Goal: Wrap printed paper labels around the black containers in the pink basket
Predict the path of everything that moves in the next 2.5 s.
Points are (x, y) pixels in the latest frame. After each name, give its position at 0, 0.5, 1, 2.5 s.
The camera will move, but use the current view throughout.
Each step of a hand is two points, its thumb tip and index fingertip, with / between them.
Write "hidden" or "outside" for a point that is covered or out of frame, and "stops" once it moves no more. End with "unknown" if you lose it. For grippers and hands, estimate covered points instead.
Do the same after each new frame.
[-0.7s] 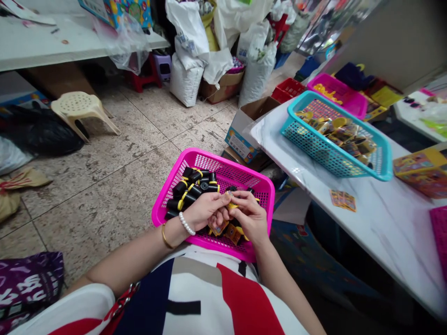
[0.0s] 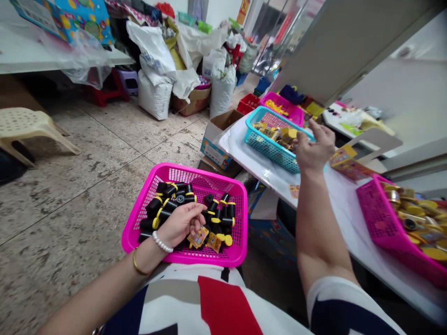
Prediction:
printed orange paper label: (198, 236) (198, 236) hidden (211, 200)
right hand: (296, 136)/(304, 127) (217, 214)/(215, 212) (200, 231)/(197, 226) (215, 195)/(212, 204)

